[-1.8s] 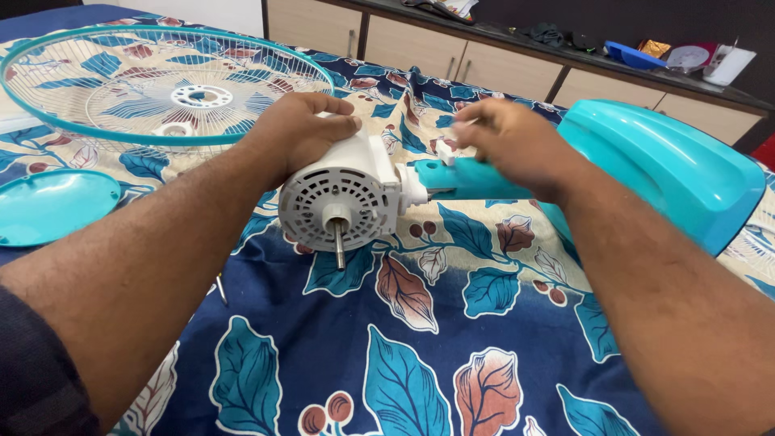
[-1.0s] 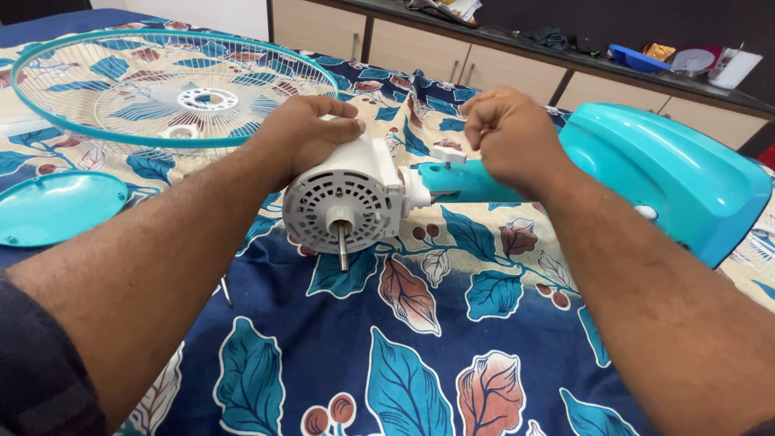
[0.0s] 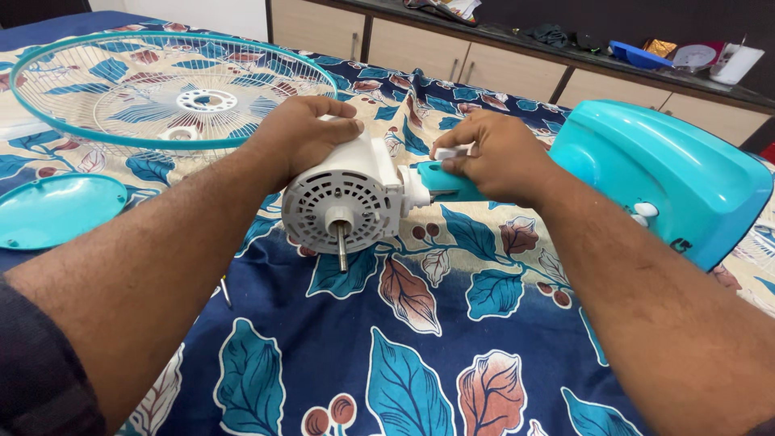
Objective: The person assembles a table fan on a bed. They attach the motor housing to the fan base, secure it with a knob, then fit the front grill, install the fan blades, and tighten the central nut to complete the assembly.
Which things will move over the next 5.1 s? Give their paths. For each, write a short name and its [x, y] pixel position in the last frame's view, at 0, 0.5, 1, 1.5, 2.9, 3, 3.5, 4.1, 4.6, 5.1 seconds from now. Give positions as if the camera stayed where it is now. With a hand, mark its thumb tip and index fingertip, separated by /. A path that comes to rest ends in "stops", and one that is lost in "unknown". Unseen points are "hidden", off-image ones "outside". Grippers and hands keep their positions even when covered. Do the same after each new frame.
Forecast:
teal fan stand with white motor: [579, 167] [591, 166] [574, 173] [568, 169] [588, 178] [594, 180] [613, 188] [560, 194] stops
left hand: [360, 129]/[353, 121] [360, 128]/[353, 120] [362, 127]/[356, 119] [366, 128]/[359, 118] [358, 126]/[354, 117] [357, 124]/[352, 115] [280, 128]/[280, 130] [20, 236]/[15, 228] outside outside
right hand: [442, 166]/[435, 150] [472, 123]/[469, 116] [446, 156]/[450, 149] [442, 153]/[453, 147] [508, 218]/[493, 156] [505, 219]/[491, 162] [497, 208]/[524, 155] [396, 243]/[399, 225] [162, 312]/[166, 238] [165, 311]/[204, 245]

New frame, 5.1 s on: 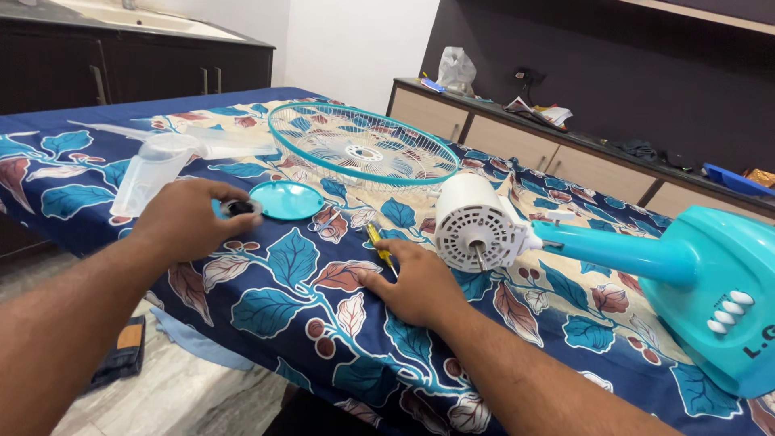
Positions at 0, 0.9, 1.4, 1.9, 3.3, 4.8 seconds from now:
teal fan stand with white motor: [654, 258] [654, 258] [654, 258] [654, 258] [717, 256] [732, 275]
black round blade cap nut: [240, 208] [442, 268] [475, 296] [314, 223] [297, 229] [297, 229]
left hand: [258, 224]/[248, 203] [442, 282]/[430, 267] [477, 290]/[445, 304] [336, 253]/[304, 237] [507, 212]/[512, 217] [450, 202]/[450, 207]
right hand: [361, 277]/[381, 244] [435, 285]/[442, 264] [457, 320]/[481, 284] [595, 285]/[638, 259] [769, 297]/outside outside

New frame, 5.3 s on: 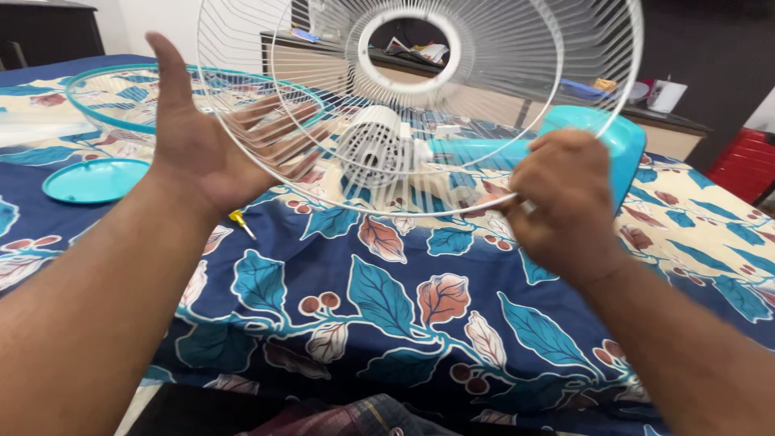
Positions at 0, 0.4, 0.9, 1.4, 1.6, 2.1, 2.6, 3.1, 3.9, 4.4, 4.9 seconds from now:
white wire fan grill: [409, 51] [367, 110] [358, 135] [375, 146] [377, 147] [373, 156] [359, 169] [409, 105] [683, 249] [714, 266] [714, 266]
teal-rimmed wire fan grill: [200, 107] [200, 107] [200, 107] [200, 107] [200, 107] [200, 107] [200, 107] [200, 107] [200, 107] [217, 106] [208, 100]
left hand: [179, 48]/[288, 92] [227, 160]/[237, 132] [226, 172]/[230, 154] [233, 152]/[248, 158] [209, 133]/[251, 151] [165, 124]/[259, 152] [175, 124]/[228, 144] [272, 103]/[294, 126] [235, 139]/[238, 152] [193, 85]/[196, 106] [189, 87]/[193, 107]
right hand: [501, 202]/[518, 198] [431, 253]/[451, 243] [474, 229]/[494, 201] [496, 212]/[475, 206] [490, 211]/[464, 206] [489, 245]/[460, 222] [588, 151]/[495, 178] [507, 171]/[485, 180] [732, 270]/[709, 271] [587, 228]/[587, 229] [524, 225]/[519, 226]

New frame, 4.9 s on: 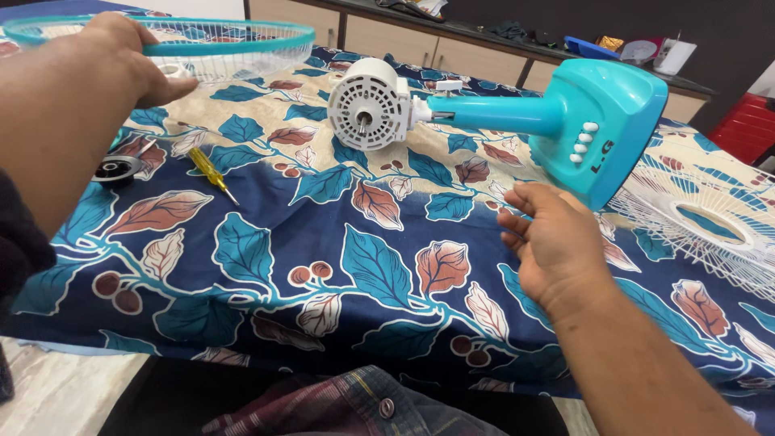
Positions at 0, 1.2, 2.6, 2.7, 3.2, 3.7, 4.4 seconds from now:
teal-rimmed wire fan grill: [176, 55] [373, 99] [358, 103] [353, 103] [356, 95] [348, 65] [355, 59]
white plastic ring nut: [176, 73] [176, 73] outside outside stops
left hand: [153, 39]/[161, 63] [358, 156]/[344, 99] [106, 98]/[61, 77] [159, 116]/[123, 110] [194, 143]/[225, 128] [184, 132]/[209, 110] [206, 119]/[226, 101]
right hand: [525, 188]/[519, 189] [483, 191]/[452, 162] [488, 192]/[444, 167] [487, 193]/[440, 168] [509, 162]/[472, 173] [578, 167]/[629, 162] [599, 88]/[668, 82]

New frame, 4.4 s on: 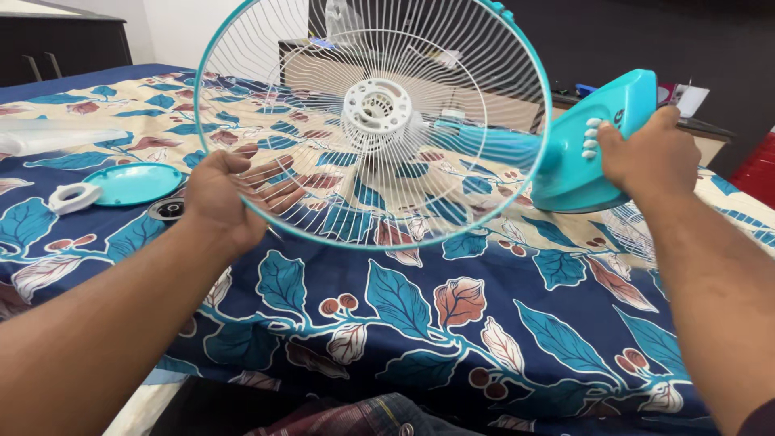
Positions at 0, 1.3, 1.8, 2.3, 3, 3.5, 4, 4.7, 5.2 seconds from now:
teal fan stand with white motor: [539, 153] [534, 146] [542, 149] [548, 148] [546, 142] [553, 150] [558, 147] [521, 143] [513, 140]
teal-rimmed wire fan grill: [375, 109] [367, 93] [354, 121] [368, 114] [386, 105] [394, 115] [407, 109] [410, 101] [411, 100]
left hand: [243, 160]/[259, 144] [322, 178]/[295, 189] [359, 134]/[318, 92] [370, 97]/[364, 103] [387, 73]/[378, 75] [403, 88]/[393, 97] [417, 81]/[402, 95] [351, 102]/[337, 81] [299, 61]/[309, 96]
right hand: [601, 129]/[667, 123] [605, 114]/[673, 101] [608, 124]/[674, 114] [611, 138]/[693, 110] [497, 165]/[504, 151] [506, 184]/[508, 175] [521, 172]/[512, 173] [528, 138]/[514, 158] [543, 120]/[513, 147]

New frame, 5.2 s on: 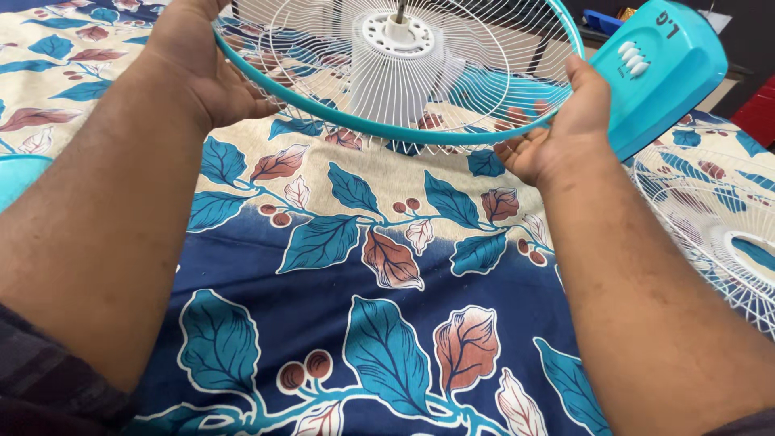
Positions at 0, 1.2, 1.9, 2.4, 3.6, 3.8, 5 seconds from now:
teal fan stand with white motor: [539, 99] [539, 99] [618, 104] [552, 115] [618, 115] stops
teal-rimmed wire fan grill: [397, 36] [403, 25] [408, 46] [422, 7] [378, 6] stops
left hand: outside/[258, 32] outside/[257, 32] [385, 83]/[352, 59] [411, 94]/[379, 48] [58, 129]/[90, 114] [8, 156]/[27, 144] outside
right hand: [575, 62]/[530, 99] [541, 54]/[572, 48] [558, 64]/[577, 35] [610, 34]/[611, 2] [643, 143]/[560, 163] [685, 128]/[596, 151] [445, 258]/[462, 236]

